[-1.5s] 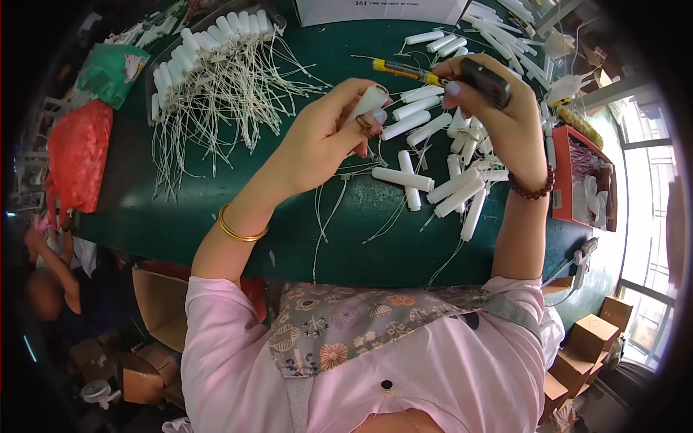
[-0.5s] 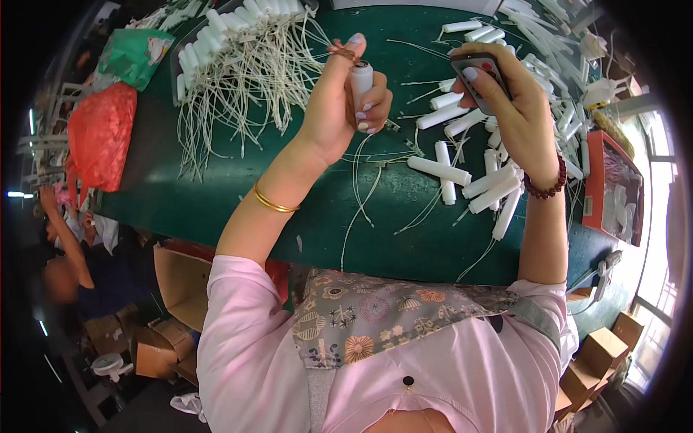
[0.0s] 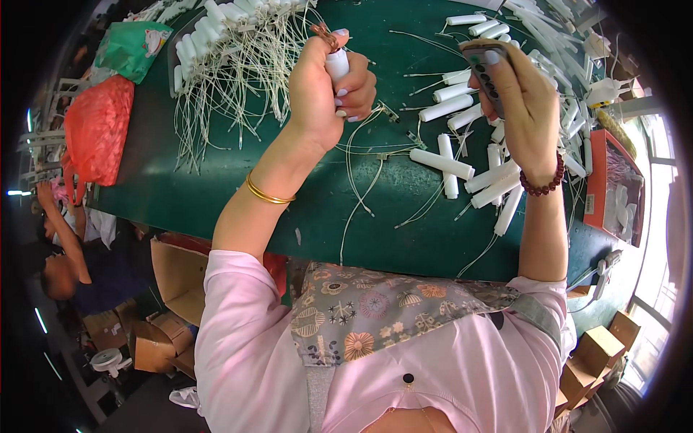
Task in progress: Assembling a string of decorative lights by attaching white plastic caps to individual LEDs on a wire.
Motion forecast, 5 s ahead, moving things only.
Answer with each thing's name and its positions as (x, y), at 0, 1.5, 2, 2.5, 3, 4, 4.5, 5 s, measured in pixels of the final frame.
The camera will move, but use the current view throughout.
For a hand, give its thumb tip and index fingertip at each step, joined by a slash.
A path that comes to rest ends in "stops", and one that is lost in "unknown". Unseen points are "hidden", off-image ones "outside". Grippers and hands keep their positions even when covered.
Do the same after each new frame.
small dark remote control: (487, 76) (467, 114) (362, 190) (364, 181) (484, 92) (560, 83) (532, 95) (524, 109)
yellow battery stick: hidden (416, 99) (312, 192) (311, 185) (434, 37) (510, 33) (475, 78) (474, 95)
white plastic tube with LED wire: (338, 69) (347, 36) (227, 26) (200, 31) hidden hidden hidden hidden
white plastic tube with LED wire: (442, 163) (442, 163) (442, 163) (442, 163) (442, 163) (454, 167) (414, 85) (427, 99)
left hand: (339, 35)/(328, 89) (326, 53)/(352, 33) (215, 19)/(231, 5) (188, 18)/(197, 18) (206, 7)/(192, 13) (444, 174)/(458, 149) (419, 98)/(408, 81) (427, 114)/(426, 91)
right hand: (495, 59)/(468, 47) (437, 137)/(425, 122) (343, 216)/(342, 203) (352, 202)/(339, 188) (446, 95)/(424, 72) (525, 73)/(521, 55) (538, 94)/(517, 67) (530, 102)/(514, 80)

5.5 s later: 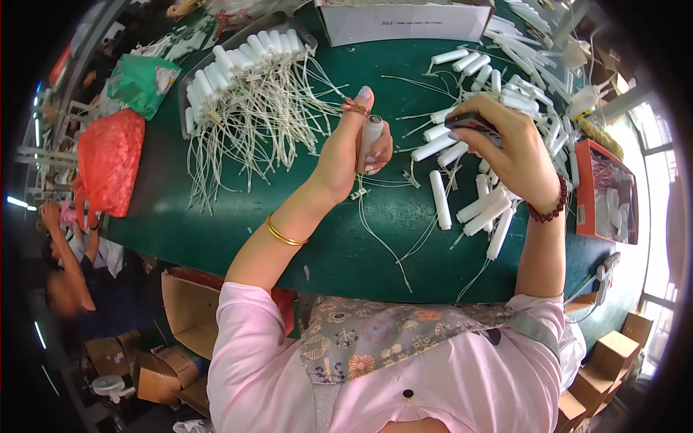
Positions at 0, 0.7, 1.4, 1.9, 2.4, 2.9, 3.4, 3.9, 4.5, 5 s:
small dark remote control: (474, 127) (470, 116) (426, 155) (434, 140) (463, 125) (350, 175) (480, 114) (566, 100) (537, 107) (451, 139)
yellow battery stick: hidden hidden hidden (408, 152) (430, 118) (314, 174) (439, 85) (538, 62) (469, 104) hidden
white plastic tube with LED wire: (370, 141) (342, 131) (402, 180) (380, 155) (300, 80) (263, 42) hidden hidden hidden hidden
white plastic tube with LED wire: (441, 199) (441, 199) (441, 199) (441, 199) (441, 199) (441, 199) (441, 199) (441, 245) (398, 128) (410, 139)
left hand: (368, 95)/(368, 152) (342, 97)/(333, 143) (372, 180)/(371, 176) (363, 161)/(361, 162) (329, 97)/(340, 81) (274, 30)/(276, 30) (323, 43)/(322, 36) (430, 245)/(440, 235) (394, 152)/(413, 125) (409, 152)/(422, 141)
right hand: (464, 128)/(456, 108) (454, 112)/(442, 95) (412, 196)/(401, 152) (417, 167)/(408, 143) (447, 144)/(429, 121) (341, 191)/(329, 177) (446, 120)/(434, 115) (547, 84)/(520, 71) (511, 104)/(504, 81) (458, 127)/(435, 104)

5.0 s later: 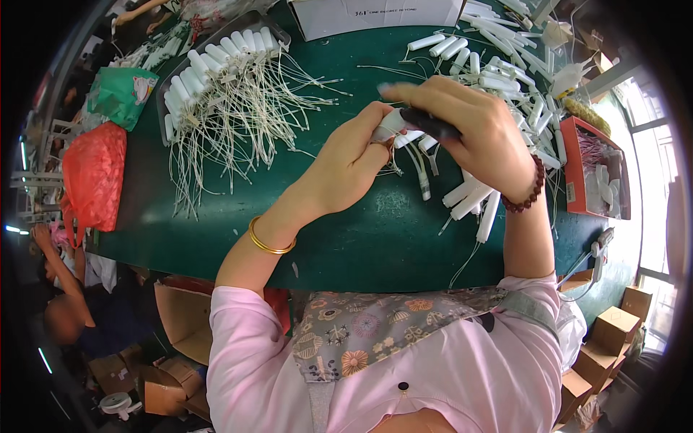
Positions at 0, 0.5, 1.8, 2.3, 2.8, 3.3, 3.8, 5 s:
small dark remote control: (430, 123) (448, 80) (394, 129) (458, 115) (377, 179) (277, 138) (510, 60) (546, 77)
yellow battery stick: hidden hidden hidden (407, 124) (334, 192) (241, 144) (428, 51) (472, 73)
white plastic tube with LED wire: (388, 127) (334, 124) (360, 136) (329, 133) (232, 65) hidden hidden hidden
white plastic tube with LED wire: (409, 137) (409, 137) (409, 137) (409, 137) (409, 137) (409, 137) (409, 137) (394, 91)
left hand: (388, 140)/(401, 128) (333, 84)/(328, 137) (345, 135)/(348, 118) (337, 151)/(334, 132) (246, 51)/(254, 57) (216, 38)/(198, 45) (400, 121)/(393, 119) (360, 114)/(376, 84)
right hand: (437, 111)/(411, 89) (449, 75)/(422, 65) (382, 154)/(372, 121) (442, 128)/(438, 116) (370, 192)/(367, 181) (274, 155)/(277, 141) (482, 56)/(467, 49) (522, 63)/(504, 56)

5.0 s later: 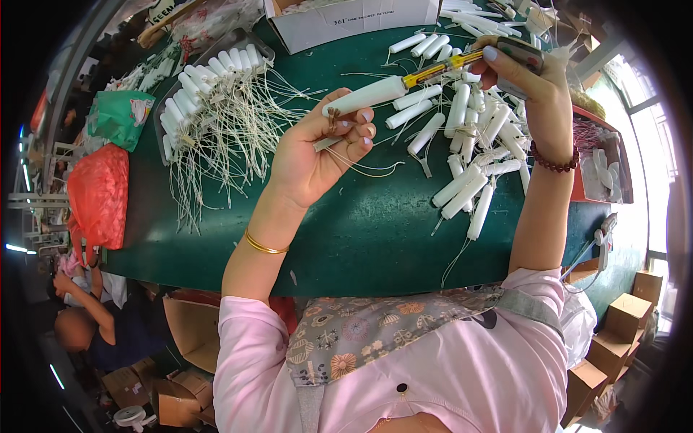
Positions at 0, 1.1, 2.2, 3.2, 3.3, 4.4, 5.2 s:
small dark remote control: (518, 61) (430, 86) (413, 100) (394, 129) (401, 121) (379, 114) (514, 64)
yellow battery stick: (442, 68) hidden hidden (361, 139) (362, 130) (329, 105) (481, 43)
white plastic tube with LED wire: (364, 97) (337, 137) (365, 156) (321, 140) (310, 136) hidden hidden
white plastic tube with LED wire: (426, 133) (426, 133) (426, 133) (426, 133) (426, 133) hidden (377, 163)
left hand: (334, 125)/(346, 93) (328, 91)/(330, 150) (358, 161)/(351, 149) (320, 149)/(324, 147) (313, 142)/(318, 140) (178, 76)/(170, 75) (364, 181)/(351, 166)
right hand: (490, 49)/(473, 46) (417, 87)/(402, 77) (390, 131)/(373, 100) (381, 148)/(382, 131) (387, 140)/(387, 125) (354, 137)/(335, 91) (486, 68)/(468, 54)

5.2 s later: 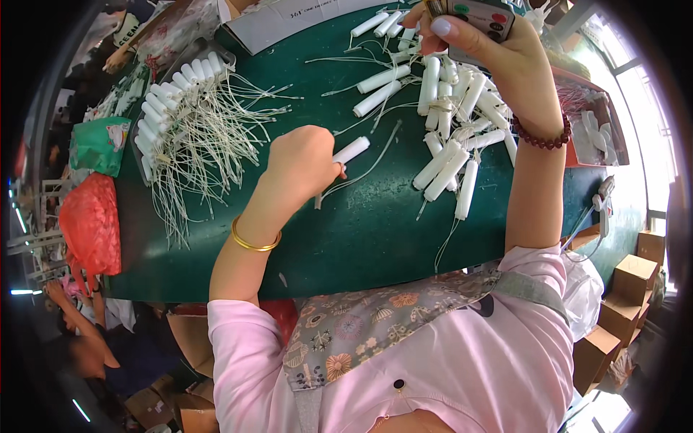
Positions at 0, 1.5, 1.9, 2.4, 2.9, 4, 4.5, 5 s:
small dark remote control: (478, 24) (381, 59) (380, 52) (373, 45) (354, 118) (266, 175) (280, 191) (275, 210)
yellow battery stick: (435, 6) hidden hidden hidden hidden (227, 203) (243, 214) (242, 236)
white plastic tube with LED wire: (349, 153) (278, 134) (261, 132) (321, 137) (313, 141) (143, 140) (129, 141) (147, 124)
left hand: (341, 173)/(325, 159) (268, 95)/(279, 150) (257, 99)/(260, 149) (334, 142)/(315, 161) (303, 155)/(300, 147) (123, 133)/(146, 110) (111, 140)/(126, 119) (142, 109)/(145, 116)
right hand: (445, 32)/(423, 21) (371, 65)/(346, 54) (375, 54)/(366, 46) (343, 64)/(337, 46) (347, 143)/(337, 118) (264, 181)/(250, 173) (279, 207)/(269, 197) (278, 231)/(244, 196)

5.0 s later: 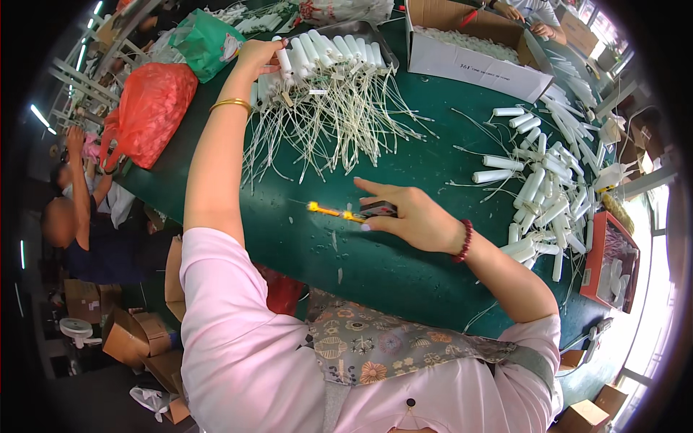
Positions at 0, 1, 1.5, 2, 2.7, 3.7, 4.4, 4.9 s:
small dark remote control: (379, 210) (613, 181) (556, 168) (566, 173) (533, 167) (527, 161) (508, 177) (389, 207)
yellow battery stick: (335, 212) (447, 166) (507, 143) (516, 155) hidden hidden (471, 167) (347, 214)
white plastic tube with LED wire: (493, 175) (465, 189) (484, 172) (491, 165) (454, 166) (482, 187) (451, 145) (323, 77)
left hand: (287, 41)/(284, 49) (442, 199)/(447, 183) (462, 166)/(470, 136) (475, 162)/(482, 157) (445, 118)/(427, 168) (466, 192)/(450, 188) (423, 145)/(433, 140) (311, 62)/(329, 52)
right hand: (371, 228)/(357, 181) (605, 160)/(590, 149) (541, 167)/(542, 152) (552, 170)/(550, 155) (525, 166)/(517, 145) (504, 178)/(500, 142) (486, 192)/(482, 174) (377, 231)/(374, 214)

